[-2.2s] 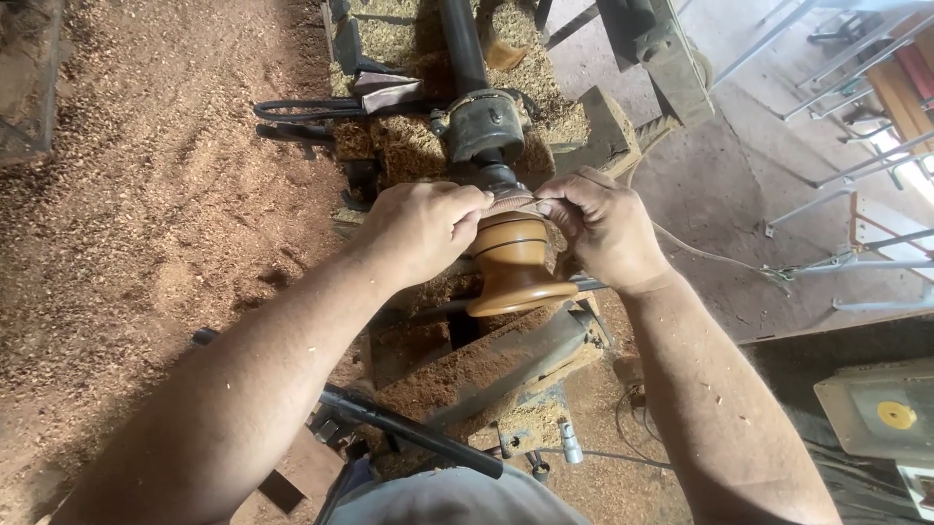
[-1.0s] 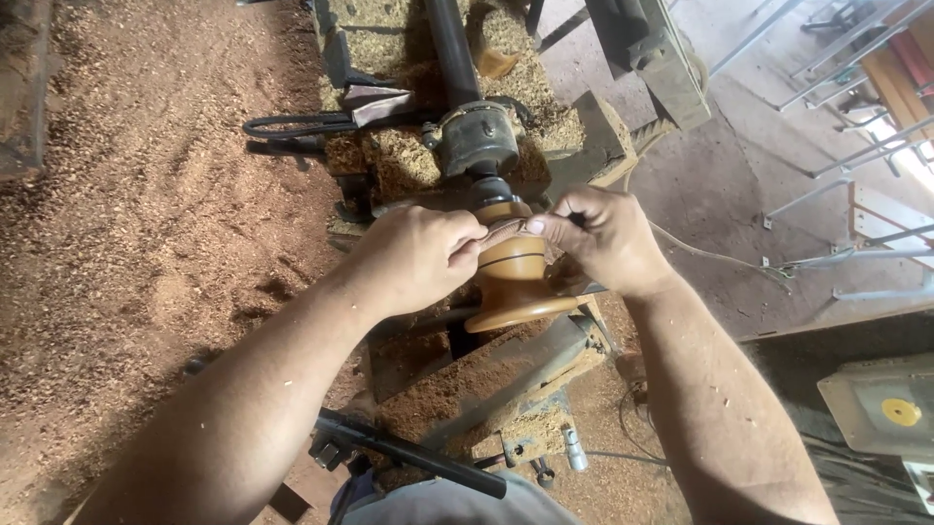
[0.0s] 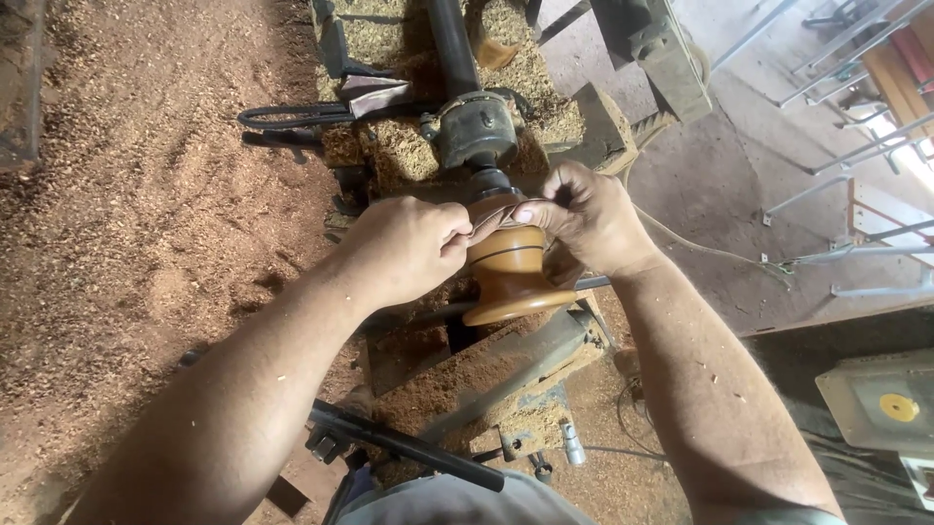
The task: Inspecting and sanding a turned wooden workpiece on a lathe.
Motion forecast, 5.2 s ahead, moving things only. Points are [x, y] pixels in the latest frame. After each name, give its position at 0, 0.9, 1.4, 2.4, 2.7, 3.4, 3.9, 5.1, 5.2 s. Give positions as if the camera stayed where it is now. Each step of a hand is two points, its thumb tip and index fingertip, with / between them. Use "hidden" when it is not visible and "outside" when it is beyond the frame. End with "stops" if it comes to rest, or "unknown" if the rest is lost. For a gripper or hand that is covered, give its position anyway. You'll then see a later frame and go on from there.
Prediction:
brown cloth strip: [495, 216] [496, 230] [512, 251] [491, 217] [491, 216] [518, 258] [508, 235] [541, 280] [543, 280]
left hand: [457, 232]/[449, 251] [458, 239]/[450, 254] [467, 254]/[464, 266] [456, 229]/[446, 251] [458, 225]/[446, 246] [471, 254]/[470, 271] [466, 233]/[467, 250] [496, 281]/[483, 308] [498, 287]/[489, 310]
right hand: [517, 215]/[548, 209] [513, 236]/[539, 231] [527, 259]/[550, 253] [517, 216]/[545, 222] [514, 221]/[542, 228] [539, 265]/[557, 262] [529, 230]/[551, 240] [569, 279]/[581, 288] [572, 276]/[583, 288]

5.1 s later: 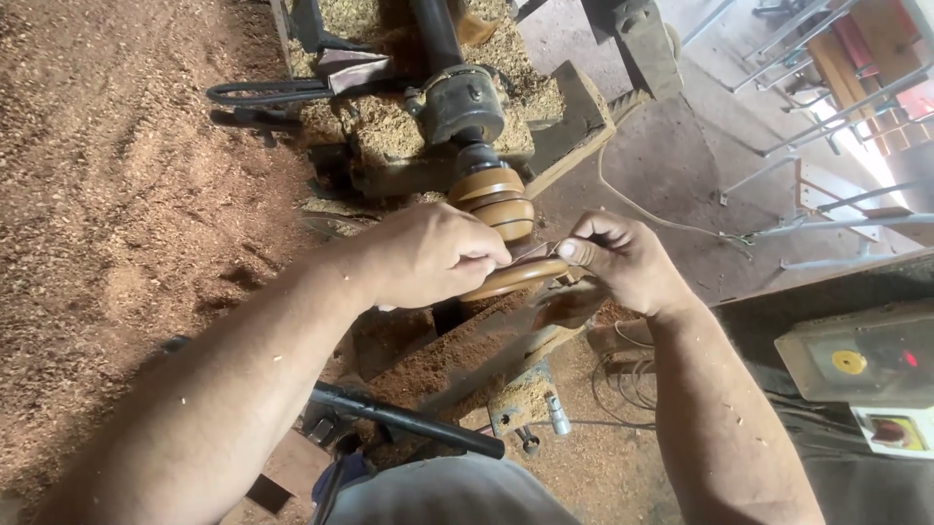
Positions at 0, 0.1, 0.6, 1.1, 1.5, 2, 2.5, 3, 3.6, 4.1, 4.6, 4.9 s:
brown cloth strip: [534, 251] [536, 250] [541, 249] [545, 250] [547, 258] [533, 280] [511, 323] [368, 472] [6, 457] outside [55, 362] [171, 225]
left hand: [492, 252]/[480, 279] [495, 257]/[486, 281] [496, 263]/[488, 287] [496, 254]/[497, 272] [497, 259]/[497, 275] [493, 257]/[494, 271] [488, 255]/[500, 260] outside/[300, 459] outside outside [34, 305]/[17, 239] [141, 238]/[179, 208]
right hand: [559, 250]/[570, 259] [562, 247]/[573, 258] [576, 250]/[584, 263] [579, 261]/[592, 272] [576, 291]/[583, 294] [529, 357]/[530, 335] [486, 431]/[480, 435] [445, 505]/[437, 478] [394, 413]/[422, 381] [410, 407]/[413, 383] [433, 403]/[420, 386] [281, 418]/[341, 346]

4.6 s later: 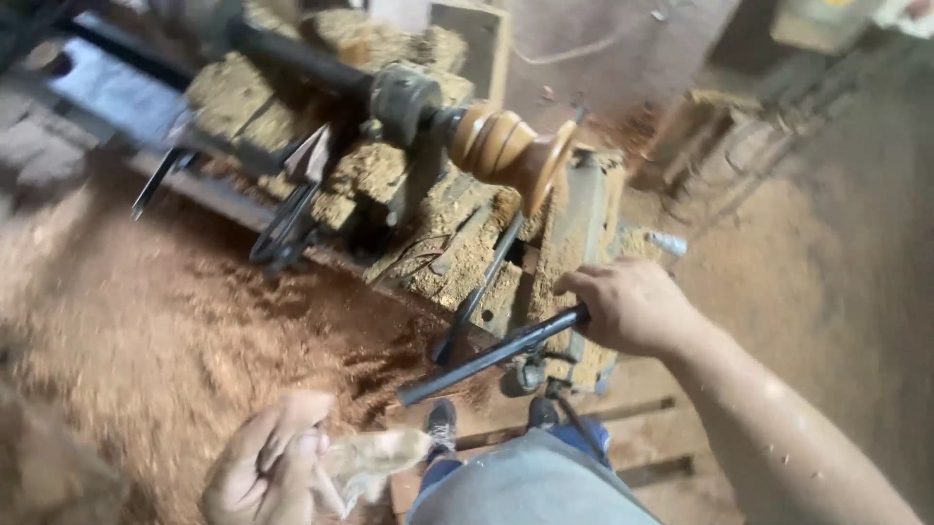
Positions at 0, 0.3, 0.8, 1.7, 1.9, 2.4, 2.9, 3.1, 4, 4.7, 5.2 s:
brown cloth strip: [355, 461] [330, 334] [444, 290] [478, 208] [489, 193] [486, 199] [491, 192] [484, 189] [491, 192] [497, 194] [503, 201]
left hand: [312, 443]/[272, 411] [324, 356]/[324, 321] [447, 304]/[449, 270] [470, 217]/[460, 233] [475, 204]/[472, 221] [485, 212]/[479, 234] [493, 210]/[483, 223] [484, 207]/[475, 230] [486, 198]/[495, 226] [495, 208]/[492, 228] [498, 208]/[505, 225]
right hand: [577, 298]/[558, 298] [504, 361]/[489, 307] [456, 294]/[466, 312] [454, 285]/[475, 245] [448, 271]/[476, 242] [447, 272]/[479, 261] [456, 278]/[466, 281] [458, 277]/[466, 282] [468, 285]/[478, 285] stops

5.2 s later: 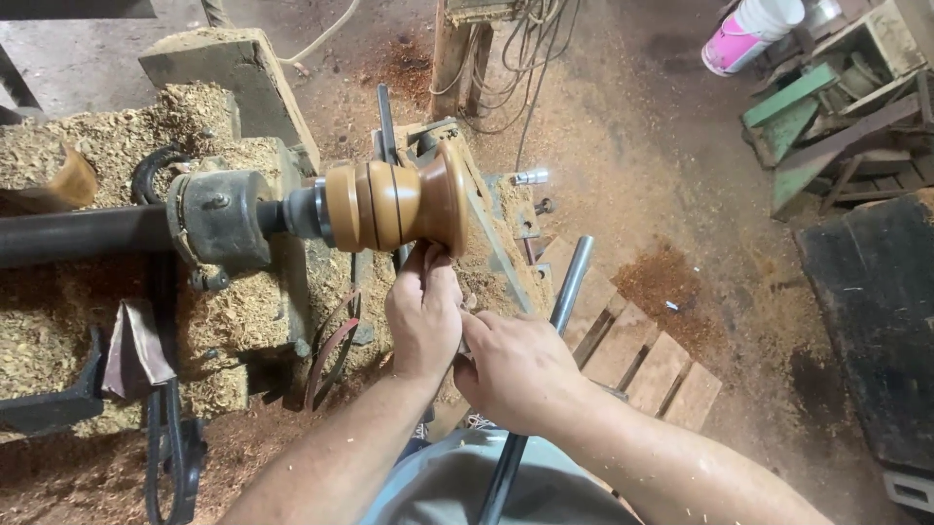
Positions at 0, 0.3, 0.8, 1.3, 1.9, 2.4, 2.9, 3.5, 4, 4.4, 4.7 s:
brown cloth strip: [436, 255] [433, 253] [433, 253] [431, 257] [423, 259] [420, 259] [423, 259] [428, 271] [493, 359] [519, 411] [503, 289]
left hand: [439, 267]/[453, 275] [438, 265]/[452, 276] [440, 264]/[454, 275] [442, 273]/[454, 305] [438, 270]/[439, 293] [429, 274]/[436, 295] [435, 275]/[444, 300] [441, 301]/[440, 274] [508, 419]/[491, 359] [520, 418]/[527, 410] [499, 386]/[484, 352]
right hand: [466, 369]/[475, 353] [464, 368]/[473, 355] [464, 368]/[473, 355] [471, 377]/[470, 355] [471, 361]/[485, 359] [467, 370]/[484, 359] [457, 373]/[471, 362] [443, 373]/[464, 358] [489, 383]/[481, 349] [590, 388]/[546, 370] [558, 191]/[519, 204]

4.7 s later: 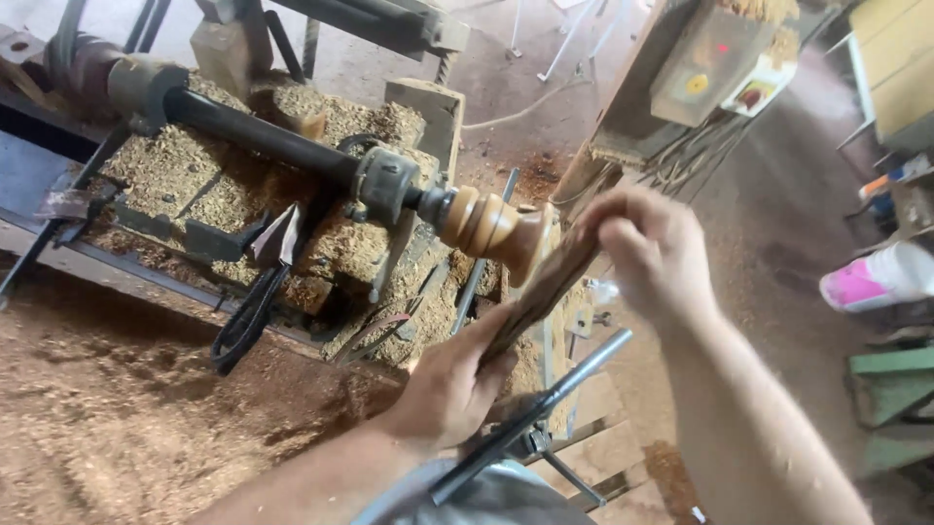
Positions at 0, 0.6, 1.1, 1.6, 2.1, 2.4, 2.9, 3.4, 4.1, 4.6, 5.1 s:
brown cloth strip: [547, 284] [515, 231] [520, 229] [522, 233] [523, 238] [522, 234] [523, 232] [522, 234] [523, 227] [520, 226] [512, 234]
left hand: [509, 361]/[515, 311] [478, 307]/[488, 273] [487, 296]/[475, 261] [477, 299]/[501, 263] [481, 289]/[502, 259] [488, 279]/[508, 246] [498, 280]/[520, 241] [499, 275]/[517, 235] [508, 267]/[525, 229] [496, 266]/[511, 229] [493, 269]/[513, 241]
right hand: [615, 236]/[585, 236] [522, 161]/[532, 174] [511, 180]/[520, 188] [499, 189]/[504, 193] [486, 195]/[495, 206] [481, 200]/[488, 211] [477, 207]/[483, 217] [481, 217]/[478, 221] [477, 218]/[469, 218] [470, 213]/[468, 220] [485, 206]/[494, 215]

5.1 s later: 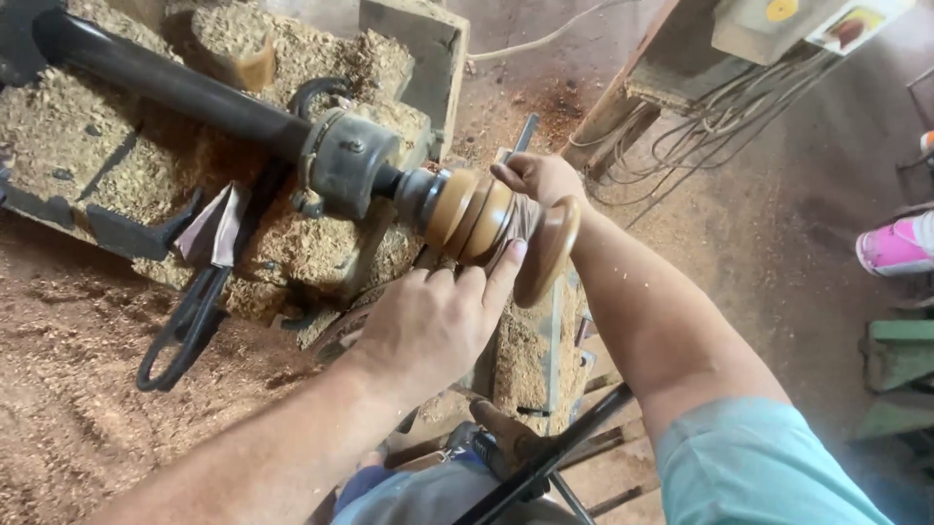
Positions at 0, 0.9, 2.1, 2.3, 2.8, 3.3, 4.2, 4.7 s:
brown cloth strip: [521, 222] [571, 208] [490, 290] [498, 288] [494, 297] [485, 305] [522, 341] [513, 371]
left hand: [489, 291]/[519, 251] [479, 301]/[510, 249] [496, 312]/[498, 339] [502, 311]/[502, 332] [489, 315]/[497, 316] [491, 314]/[484, 331] [527, 337]/[538, 352] [497, 408]/[534, 356]
right hand: [489, 174]/[501, 183] [723, 171]/[694, 206] [398, 458]/[420, 436] [407, 451]/[416, 426] [403, 440]/[410, 420] [401, 440]/[411, 419] [482, 410]/[494, 399] [494, 426]/[520, 430]

